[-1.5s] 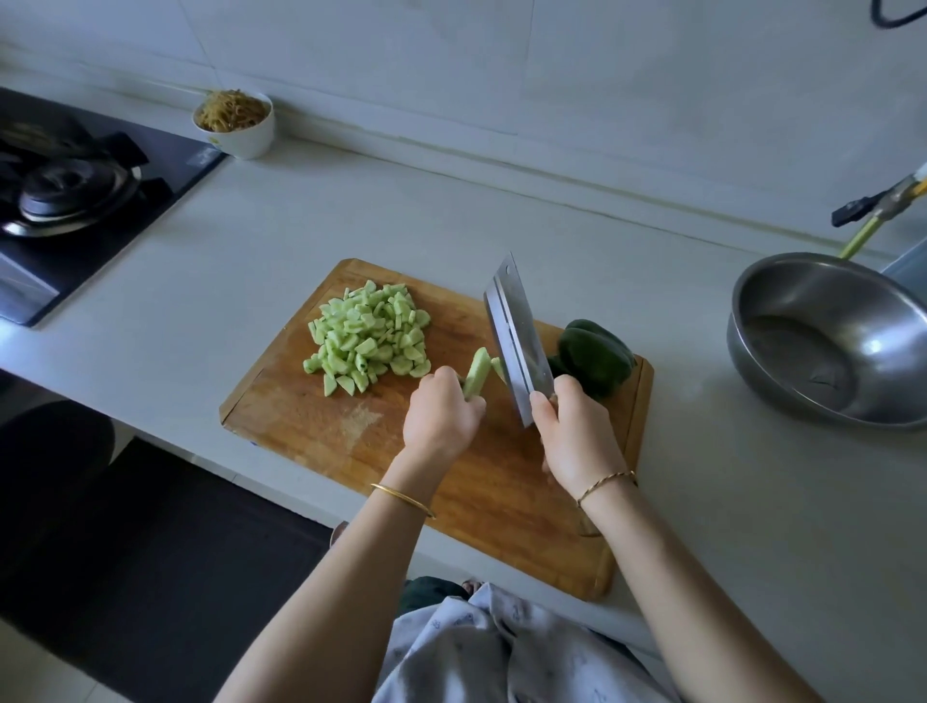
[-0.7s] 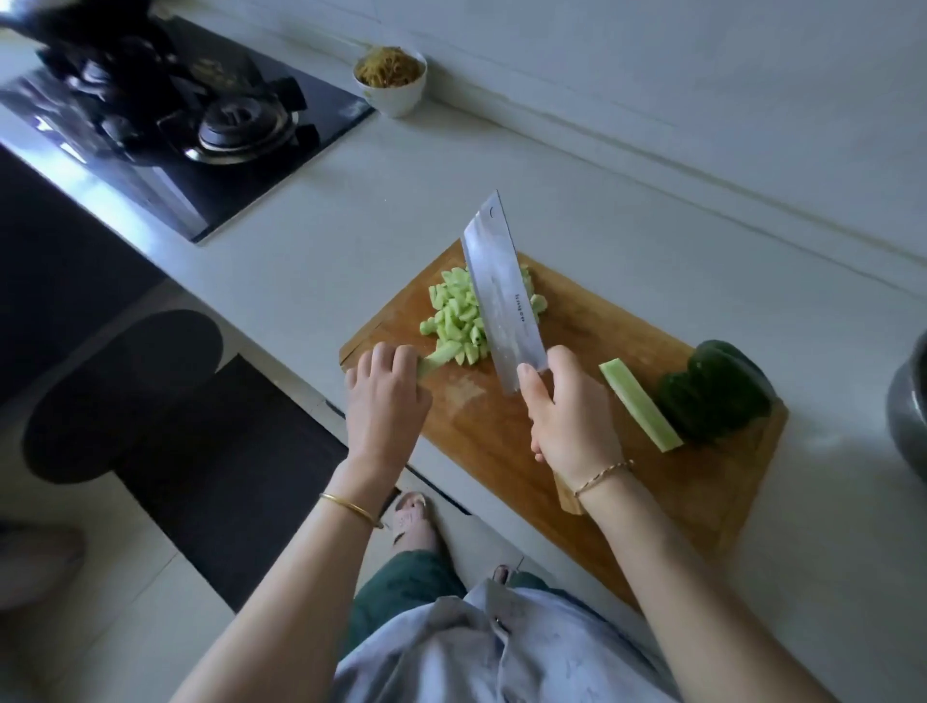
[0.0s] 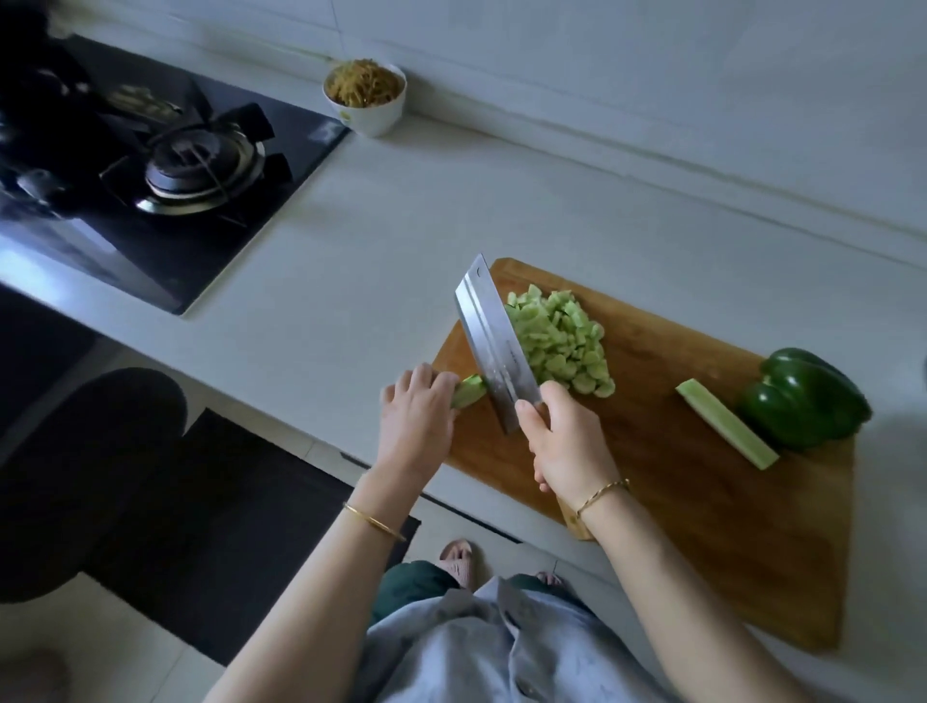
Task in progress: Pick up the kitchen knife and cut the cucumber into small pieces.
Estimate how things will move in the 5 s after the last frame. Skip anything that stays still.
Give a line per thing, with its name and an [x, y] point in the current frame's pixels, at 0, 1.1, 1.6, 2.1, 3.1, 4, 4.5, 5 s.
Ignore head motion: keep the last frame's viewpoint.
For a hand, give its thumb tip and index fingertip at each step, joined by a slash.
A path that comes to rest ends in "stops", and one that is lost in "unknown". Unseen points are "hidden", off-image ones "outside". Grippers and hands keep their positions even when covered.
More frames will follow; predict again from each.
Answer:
steel cleaver with wooden handle: [498, 348] [486, 334] [486, 333] [496, 327] [489, 328] [481, 323] [487, 326] [492, 318]
left hand: [454, 397]/[456, 374] [456, 383]/[455, 370] [455, 385]/[454, 372] [463, 375]/[464, 362] [463, 379]/[460, 368] [462, 381]/[464, 373] stops
right hand: [522, 398]/[541, 425] [511, 385]/[532, 408] [511, 374]/[526, 399] [518, 374]/[534, 400] [511, 372]/[523, 397] [507, 371]/[520, 394] [510, 367]/[520, 391] [514, 361]/[525, 389]

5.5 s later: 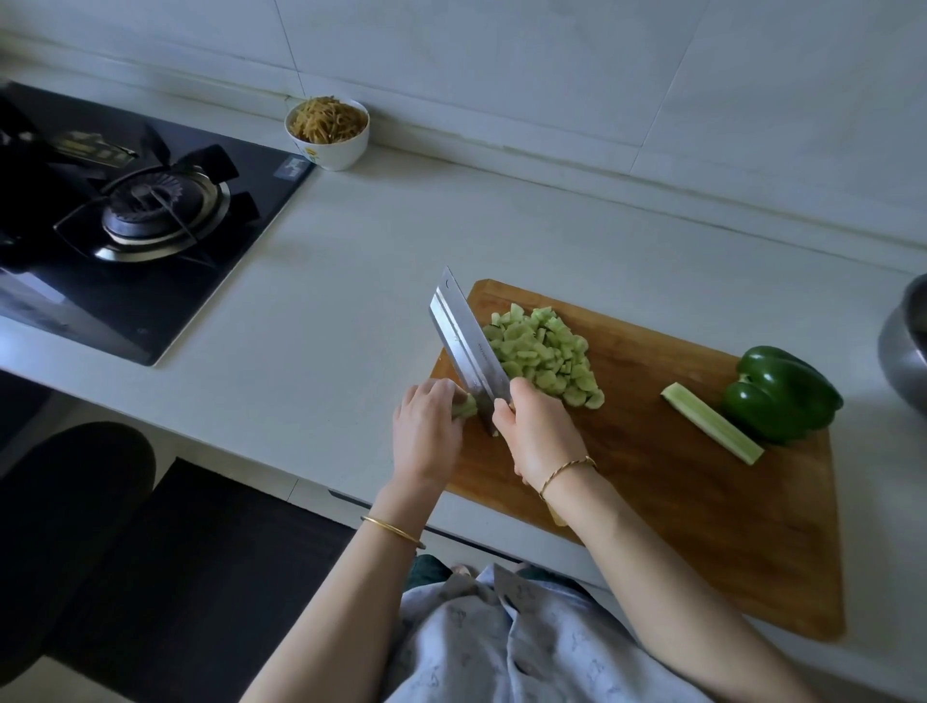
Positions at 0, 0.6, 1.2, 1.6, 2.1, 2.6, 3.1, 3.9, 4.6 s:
steel cleaver with wooden handle: [471, 354] [482, 350] [487, 344] [472, 354] [485, 349] [483, 355] [482, 354] [488, 355] [490, 344]
right hand: [502, 393]/[513, 416] [509, 389]/[522, 414] [514, 384]/[528, 411] [505, 390]/[519, 414] [515, 386]/[529, 411] [512, 392]/[528, 417] [513, 391]/[527, 419] [519, 390]/[534, 417] [518, 382]/[528, 405]

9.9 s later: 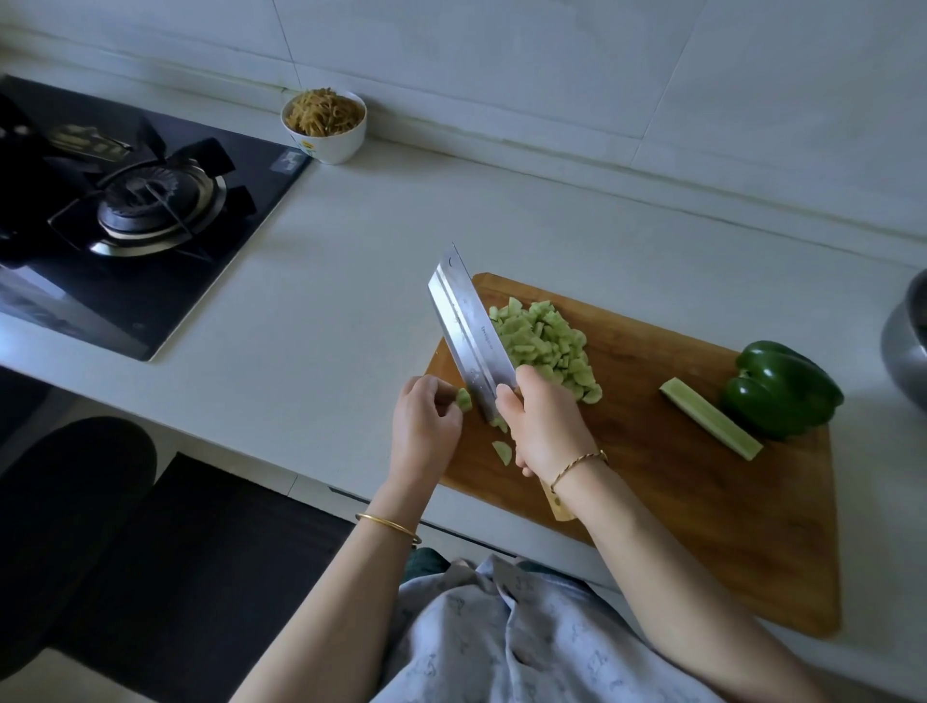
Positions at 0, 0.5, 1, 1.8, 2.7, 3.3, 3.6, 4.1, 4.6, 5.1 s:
steel cleaver with wooden handle: [474, 339] [465, 345] [467, 344] [524, 308] [524, 319] [581, 331] [602, 334] [708, 299] [780, 303] [658, 292]
peeled cucumber strip: [711, 419] [711, 419] [711, 419] [711, 419] [711, 419] [711, 419] [711, 419] [711, 419] [713, 415] [605, 383]
left hand: [450, 403]/[454, 398] [450, 399]/[451, 399] [448, 401]/[452, 401] [455, 391]/[463, 383] [632, 333]/[615, 327] [603, 332]/[584, 336] [579, 348]/[568, 347] [594, 343]/[596, 331] [684, 397]/[703, 378] [592, 384]/[579, 355]
right hand: [503, 382]/[518, 407] [491, 386]/[506, 411] [495, 386]/[509, 411] [546, 350]/[558, 370] [598, 405]/[636, 382] [613, 416]/[655, 389] [637, 407]/[680, 390] [732, 384]/[787, 376] [808, 407]/[879, 406] [692, 375]/[712, 363]

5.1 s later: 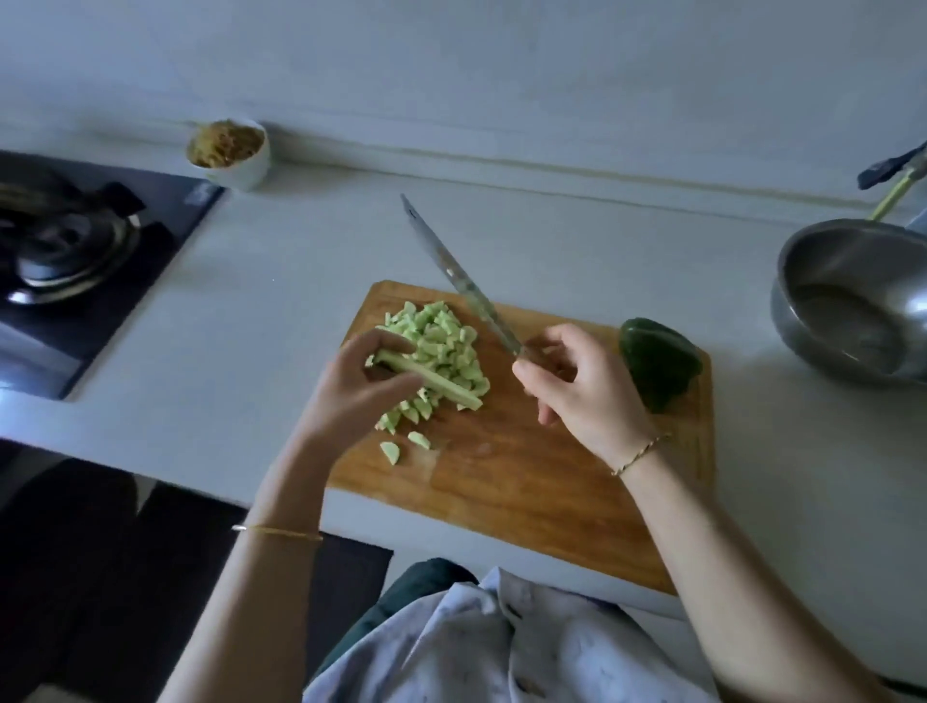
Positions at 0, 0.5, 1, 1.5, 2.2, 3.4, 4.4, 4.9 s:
steel cleaver with wooden handle: [471, 287] [354, 419] [383, 375] [366, 367] [381, 339] [362, 361] [347, 369] [346, 367]
peeled cucumber strip: [427, 378] [304, 456] [343, 441] [340, 441] [351, 463] [323, 437] [324, 429] [328, 427]
left hand: [427, 380]/[418, 354] [314, 425]/[300, 421] [355, 410]/[325, 406] [348, 412]/[328, 390] [369, 393]/[364, 382] [316, 448]/[336, 418] [342, 434]/[343, 413] [349, 432]/[345, 414]
right hand: [514, 362]/[529, 349] [405, 454]/[417, 460] [427, 418]/[443, 429] [408, 416]/[421, 431] [418, 391]/[429, 411] [394, 409]/[408, 426] [380, 415]/[398, 433] [380, 409]/[395, 430]

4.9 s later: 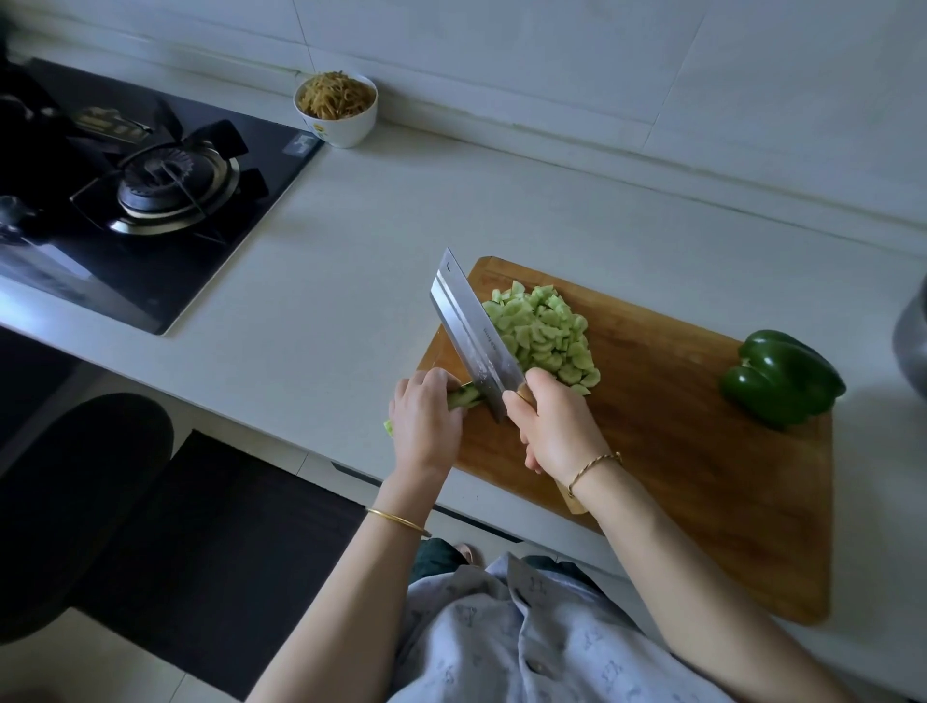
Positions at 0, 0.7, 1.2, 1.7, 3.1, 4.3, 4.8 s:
steel cleaver with wooden handle: [479, 339] [482, 335] [486, 330] [488, 322] [486, 341] [476, 335] [488, 327]
left hand: [455, 406]/[453, 387] [448, 400]/[449, 383] [455, 398]/[453, 384] [454, 397]/[452, 381] [451, 405]/[460, 382] [455, 401]/[460, 385] [469, 401]/[474, 386]
right hand: [509, 386]/[525, 410] [510, 386]/[524, 405] [511, 383]/[526, 402] [517, 388]/[540, 392] [511, 386]/[524, 401] [505, 379]/[516, 391] [512, 368]/[523, 384]

